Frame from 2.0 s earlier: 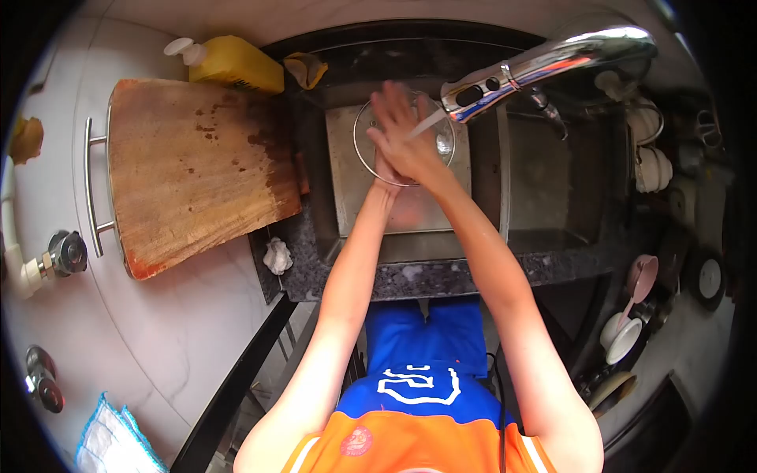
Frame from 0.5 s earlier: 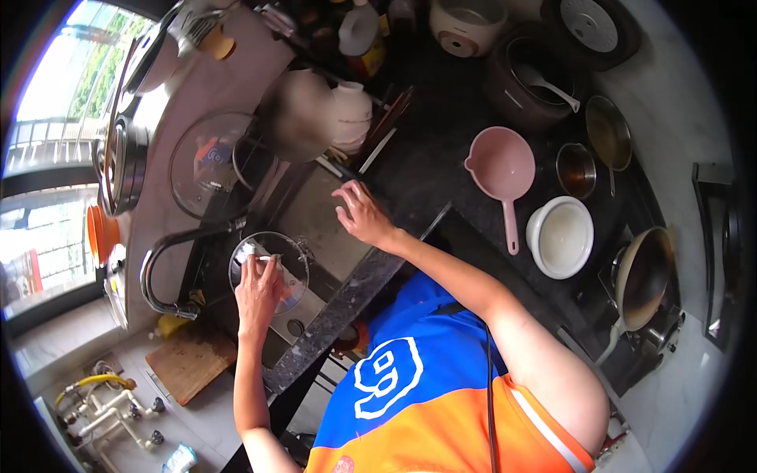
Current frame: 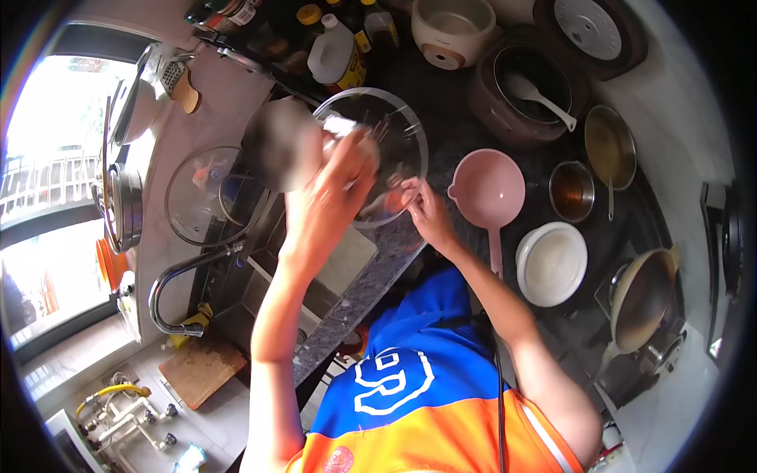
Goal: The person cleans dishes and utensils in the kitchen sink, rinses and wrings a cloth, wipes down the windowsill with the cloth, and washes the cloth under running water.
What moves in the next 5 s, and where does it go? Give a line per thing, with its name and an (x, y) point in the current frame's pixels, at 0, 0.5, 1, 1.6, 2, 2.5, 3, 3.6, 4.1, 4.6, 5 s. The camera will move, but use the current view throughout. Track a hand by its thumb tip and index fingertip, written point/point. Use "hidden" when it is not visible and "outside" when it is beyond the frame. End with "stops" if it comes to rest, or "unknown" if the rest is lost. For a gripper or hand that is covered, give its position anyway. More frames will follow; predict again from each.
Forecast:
small glass pot lid: (364, 156) (423, 80) (402, 96) (405, 101) stops
bunch of small brushes: hidden hidden hidden hidden (126, 322) (126, 322) (126, 322) (121, 334) (119, 319) (126, 339) (151, 366)
left hand: (367, 171)/(366, 141) (436, 82)/(436, 65) (420, 100)/(423, 83) (410, 114)/(400, 86) (245, 315)/(220, 304) (210, 377)/(200, 376) (134, 335)/(127, 334) (129, 345)/(124, 341) (126, 329)/(127, 328) (127, 339)/(132, 340) (150, 363)/(158, 366)
right hand: (404, 195)/(405, 188) (440, 213)/(438, 209) (436, 213)/(432, 212) (429, 189)/(423, 187) (414, 157)/(418, 125) (238, 269)/(227, 253) (119, 347)/(119, 340) (133, 315)/(130, 306) (125, 323)/(126, 317) (124, 318)/(123, 313) (132, 301)/(130, 297)

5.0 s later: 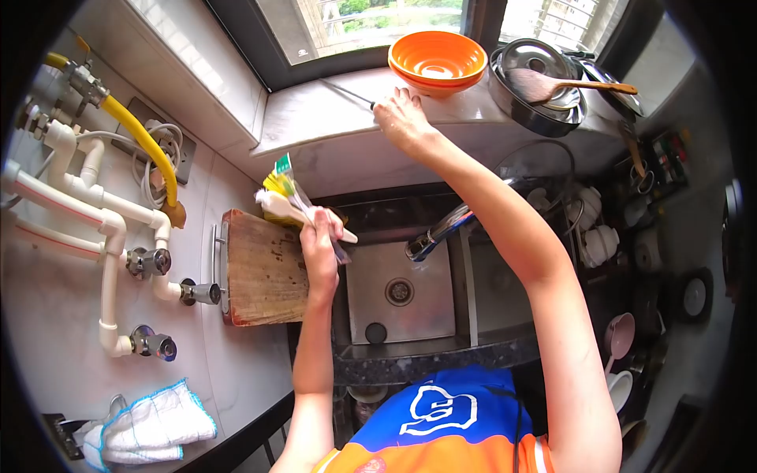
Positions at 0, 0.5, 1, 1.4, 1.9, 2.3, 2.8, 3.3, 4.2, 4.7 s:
bunch of small brushes: (303, 209) (410, 296) (569, 349) (594, 326) (600, 306) (610, 315) stops
black-handled sharpening steel: (369, 104) (472, 272) (603, 360) (629, 354) (626, 330) stops
stacked orange bowls: (438, 61) (438, 61) (438, 61) (438, 61) (438, 61) (438, 61) (438, 61) (437, 61) (609, 295) (591, 314)
left hand: (321, 207)/(329, 226) (437, 318)/(440, 331) (570, 371)/(558, 378) (596, 342)/(590, 344) (599, 321)/(595, 318) (607, 334)/(613, 320) (595, 247)/(602, 228) (388, 45)/(382, 56) (612, 302)/(605, 282) (596, 315)/(586, 300)
right hand: (389, 120)/(386, 112) (505, 326)/(520, 285) (590, 386)/(604, 379) (621, 371)/(632, 369) (622, 350)/(634, 341) (622, 352)/(633, 345) (629, 300)/(637, 283) (477, 47)/(462, 65) (623, 316)/(629, 301) (604, 328)/(607, 318)

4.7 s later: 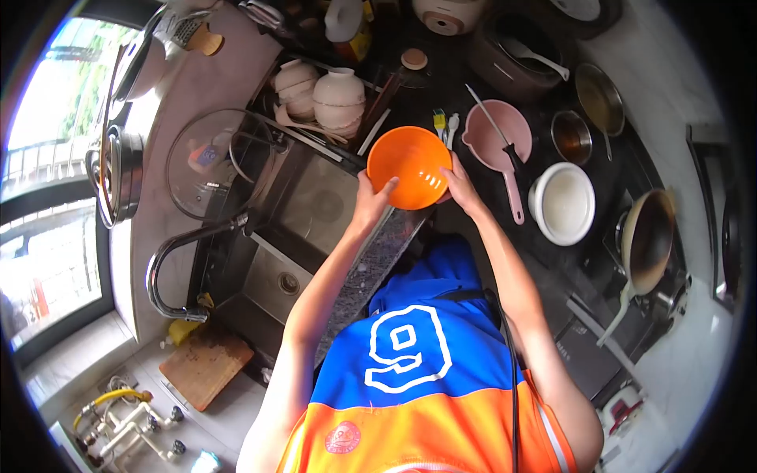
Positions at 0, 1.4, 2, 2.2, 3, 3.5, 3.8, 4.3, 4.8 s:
dark pot stacked with dishes and a small steel lid: (118, 174) (114, 174) (117, 176) (117, 177) (123, 179) (126, 187) stops
wooden spatula: (106, 136) (106, 136) (106, 136) (106, 136) (114, 150) (122, 164) (122, 159) (119, 154) (108, 152)
perforated metal skimmer: hidden (55, 196) (55, 196) (55, 196) (55, 196) (55, 196) (55, 196) (66, 190) (68, 180)
left hand: (394, 178)/(375, 170) (97, 209)/(104, 207) (103, 211)/(111, 207) (101, 213)/(109, 211) (101, 211)/(110, 208) (102, 222)/(111, 215) stops
right hand: (441, 165)/(441, 147) (101, 147)/(124, 129) (98, 129)/(113, 129) (98, 130)/(116, 128) (107, 126)/(113, 137) (98, 130)/(105, 121) (98, 114)/(107, 111) (98, 107)/(98, 117) (76, 103)/(77, 109)

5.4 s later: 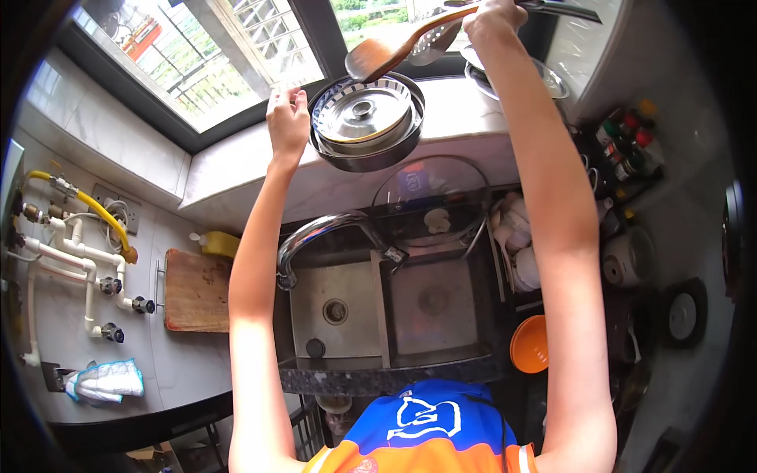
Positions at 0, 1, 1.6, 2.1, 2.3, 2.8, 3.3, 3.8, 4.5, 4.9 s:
wooden spatula: (408, 45) (428, 373) (529, 254) (538, 243) (536, 251) (518, 255) (535, 240) (542, 231) (541, 235) (522, 274)
perforated metal skimmer: (447, 33) (466, 404) (543, 259) (535, 242) (533, 237) stops
left hand: (300, 91)/(301, 93) (437, 415)/(446, 403) (540, 303)/(526, 275) (537, 295)/(531, 277) (531, 299)/(525, 282) (511, 306)/(505, 290) (538, 288)/(529, 267) (543, 285)/(537, 261) (536, 282)/(526, 263) (531, 277)/(517, 259)
right hand: outside (458, 380)/(468, 356) (529, 297)/(530, 282) (537, 267)/(527, 273) (533, 265)/(526, 271) (526, 266)/(528, 264) (539, 268)/(536, 263) (540, 261)/(542, 255) stops

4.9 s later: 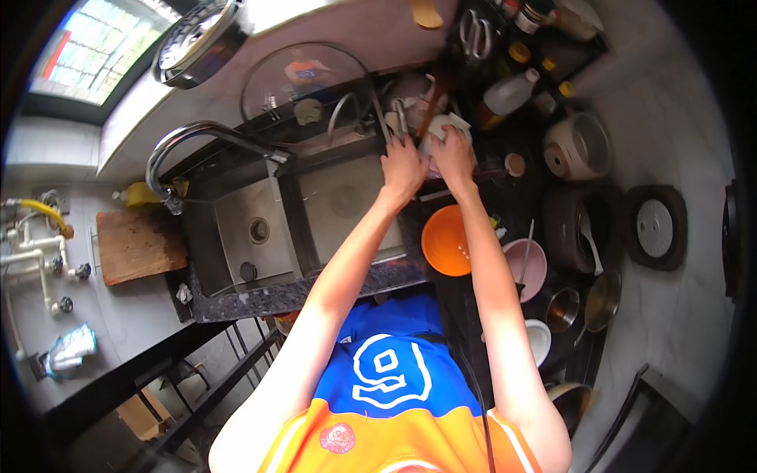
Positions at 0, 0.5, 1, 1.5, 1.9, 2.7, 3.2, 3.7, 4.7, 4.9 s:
dark pot stacked with dishes and a small steel lid: (199, 43) (199, 43) (203, 38) (225, 78) (423, 299) (478, 419) (503, 397) (518, 388) stops
left hand: (427, 158)/(407, 139) (215, 107)/(208, 97) (162, 56)/(179, 61) (182, 88)/(188, 89) (327, 239)/(343, 225) (467, 406)/(479, 402) (495, 379)/(501, 371) (484, 381)/(495, 371) (267, 152)/(263, 123) (257, 33)/(276, 30)
right hand: (436, 136)/(445, 128) (347, 87)/(350, 82) (232, 18)/(250, 23) (252, 98)/(274, 83) (441, 362)/(480, 345) (467, 433)/(478, 428) (500, 418)/(506, 410) (500, 408)/(504, 404) (368, 219)/(361, 203) (409, 44)/(385, 52)

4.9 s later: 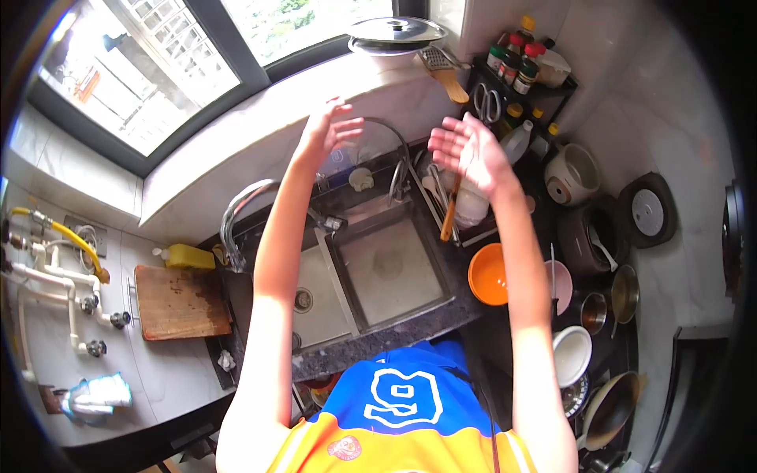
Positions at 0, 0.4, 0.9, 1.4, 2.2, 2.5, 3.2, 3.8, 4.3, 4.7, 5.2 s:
steel basins with large steel lid: (395, 37) (395, 38) (391, 38) (380, 37) (412, 249) (485, 310) (579, 442) (554, 470) (530, 413) (522, 378) (516, 274)
left hand: (338, 105)/(344, 104) (369, 47)/(363, 55) (354, 41)/(359, 43) (349, 36)/(353, 41) (368, 277)/(375, 266) (435, 330)/(437, 322) (559, 434)/(562, 428) (542, 470)/(547, 461) (507, 421)/(513, 402) (498, 389)/(500, 372) (492, 281)/(491, 274)
right hand: (466, 117)/(446, 124) (437, 25)/(433, 43) (427, 29)/(423, 35) (414, 30)/(408, 33) (459, 277)/(453, 268) (515, 357)/(511, 349) outside/(569, 471) outside (521, 448)/(522, 446) (524, 414)/(523, 411) (536, 305)/(533, 304)

